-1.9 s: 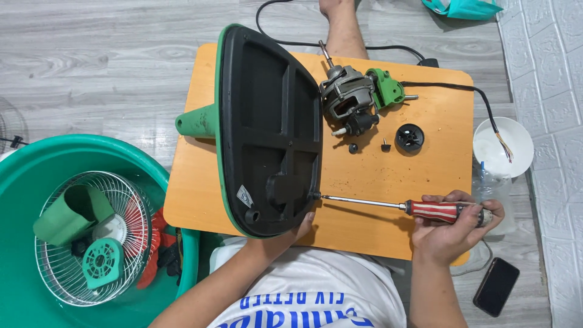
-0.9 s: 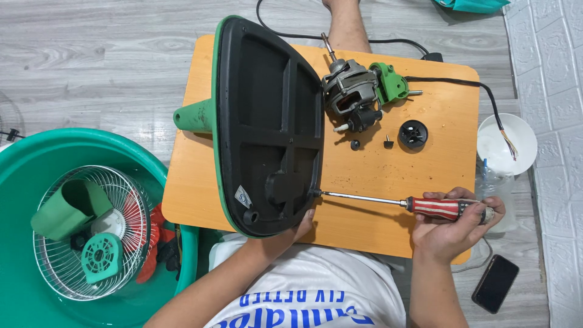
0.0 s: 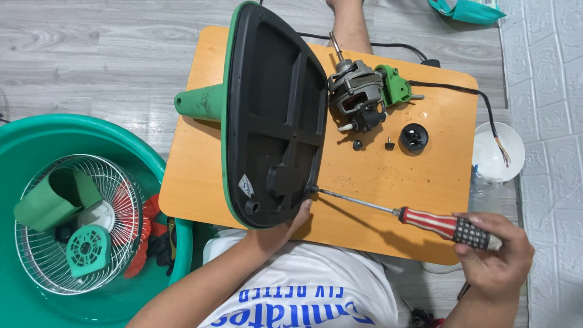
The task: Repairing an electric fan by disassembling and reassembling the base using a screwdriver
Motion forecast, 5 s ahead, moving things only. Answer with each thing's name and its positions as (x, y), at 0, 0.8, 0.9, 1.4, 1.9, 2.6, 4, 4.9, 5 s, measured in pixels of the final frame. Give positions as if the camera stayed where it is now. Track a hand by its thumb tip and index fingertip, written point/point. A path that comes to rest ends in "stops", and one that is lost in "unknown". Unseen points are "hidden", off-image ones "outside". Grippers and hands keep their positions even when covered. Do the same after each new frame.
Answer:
screwdriver with stars-and-stripes handle: (412, 217) (403, 228) (405, 221) (406, 228) (399, 221) (399, 227) (391, 233) (387, 226) (387, 227)
right hand: (452, 244)/(479, 222) (444, 249)/(437, 226) (440, 241)/(440, 219) (432, 246)/(412, 222) (418, 244)/(404, 217) (419, 246)/(382, 209) (399, 247)/(383, 216) (390, 238)/(375, 215) (392, 238)/(375, 215)

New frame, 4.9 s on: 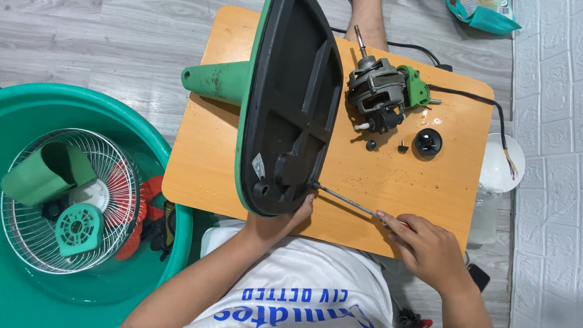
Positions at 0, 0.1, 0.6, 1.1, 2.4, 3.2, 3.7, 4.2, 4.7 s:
green fan base with black underside: (285, 108) (284, 108) (284, 107) (285, 107) (307, 109) (305, 103) (311, 97) (308, 100) (287, 97)
screwdriver with stars-and-stripes handle: (392, 223) (392, 224) (402, 218) (401, 221) (401, 229) (397, 222) (401, 228) (385, 233) (416, 238)
left hand: (312, 197)/(309, 186) (311, 196)/(309, 187) (311, 195)/(310, 189) (310, 193)/(308, 183) (312, 193)/(302, 178) (314, 188)/(303, 174) (314, 189)/(308, 175) (314, 188)/(306, 164) (309, 190)/(307, 179)
right hand: (393, 236)/(381, 212) (395, 236)/(381, 211) (422, 233)/(394, 207) (424, 227)/(389, 203) (399, 234)/(386, 222) (393, 226)/(374, 216) (392, 224)/(370, 214) (387, 222)/(360, 216) (425, 245)/(405, 218)

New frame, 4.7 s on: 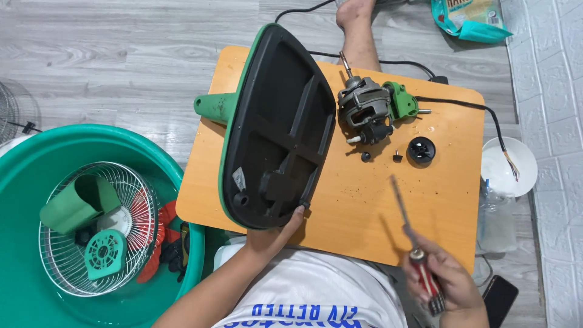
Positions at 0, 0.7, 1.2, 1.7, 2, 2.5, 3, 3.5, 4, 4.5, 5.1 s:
green fan base with black underside: (275, 128) (243, 165) (230, 173) (244, 172) (248, 168) (241, 165) (237, 167) (255, 165) (277, 196) (282, 205) (281, 205)
screwdriver with stars-and-stripes handle: (415, 251) (415, 248) (407, 210) (427, 213) stops
small black rubber foot with screw: (366, 157) (366, 157) (366, 157) (366, 157) (364, 165) (362, 163) (355, 176) (357, 172) (373, 167) (364, 160) (343, 154)
left hand: (302, 210)/(299, 199) (239, 251)/(237, 230) (194, 257)/(188, 216) (207, 253)/(202, 221) (210, 248)/(206, 218) (201, 237)/(194, 207) (169, 231)/(163, 165) (220, 144)/(267, 68) (260, 175)/(320, 122) (276, 179)/(340, 125) (285, 177)/(339, 131)
right hand: (425, 258)/(403, 231) (411, 263)/(406, 235) (407, 221)/(402, 203) (353, 176)/(364, 159) (356, 166)/(358, 160) (365, 165)/(360, 159) (353, 182)/(353, 174) (357, 178)/(354, 167) (372, 175)/(373, 166) (373, 187)/(374, 169) (347, 168)/(344, 155)

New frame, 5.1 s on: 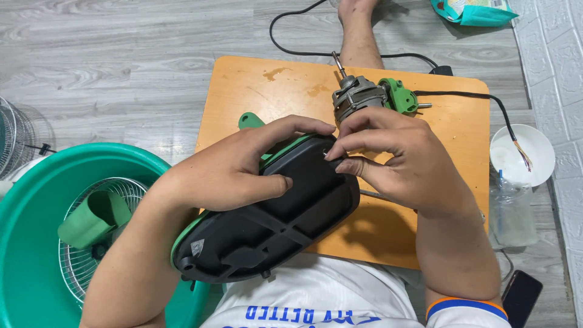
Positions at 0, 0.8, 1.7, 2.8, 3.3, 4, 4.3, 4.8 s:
screwdriver with stars-and-stripes handle: (373, 195) (373, 195) (373, 195) (373, 195) (373, 195) (373, 195) (419, 203) (439, 220)
left hand: (271, 186)/(324, 134) (272, 189)/(326, 134) (289, 194)/(323, 143) (305, 165)/(312, 146) (312, 164)/(329, 144) (312, 166)/(317, 156) (310, 164)/(312, 160) (310, 163)/(319, 157)
right hand: (337, 171)/(333, 158) (332, 170)/(333, 157) (318, 155)/(324, 145) (322, 161)/(331, 150) (329, 162)/(339, 157) (338, 171)/(358, 140) (414, 200)/(433, 177) (468, 247)/(483, 227)

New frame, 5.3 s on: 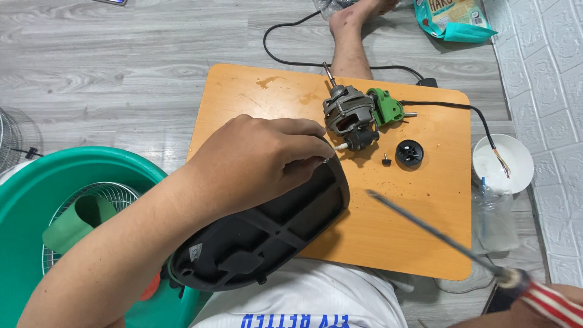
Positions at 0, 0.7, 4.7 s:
screwdriver with stars-and-stripes handle: (506, 276) (475, 248) (466, 246)
small black rubber foot with screw: (324, 159) (330, 161) (325, 146)
left hand: (307, 164)/(322, 156) (313, 164)/(326, 156) (305, 153)/(319, 141)
right hand: (561, 277)/(549, 269) (564, 279)/(557, 263) (538, 300)/(534, 272)

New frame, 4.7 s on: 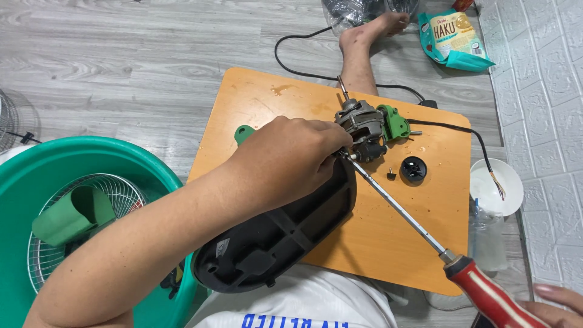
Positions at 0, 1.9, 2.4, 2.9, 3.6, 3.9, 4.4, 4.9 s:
screwdriver with stars-and-stripes handle: (455, 266) hidden (466, 246) (474, 235) (479, 228) (477, 226) (475, 234) (474, 239)
left hand: (324, 158)/(338, 149) (323, 152)/(337, 148) (323, 152)/(345, 140) (322, 154)/(340, 141) (326, 160)/(328, 156) (326, 154)/(325, 154) (327, 156)/(332, 151) (326, 151)/(337, 143)

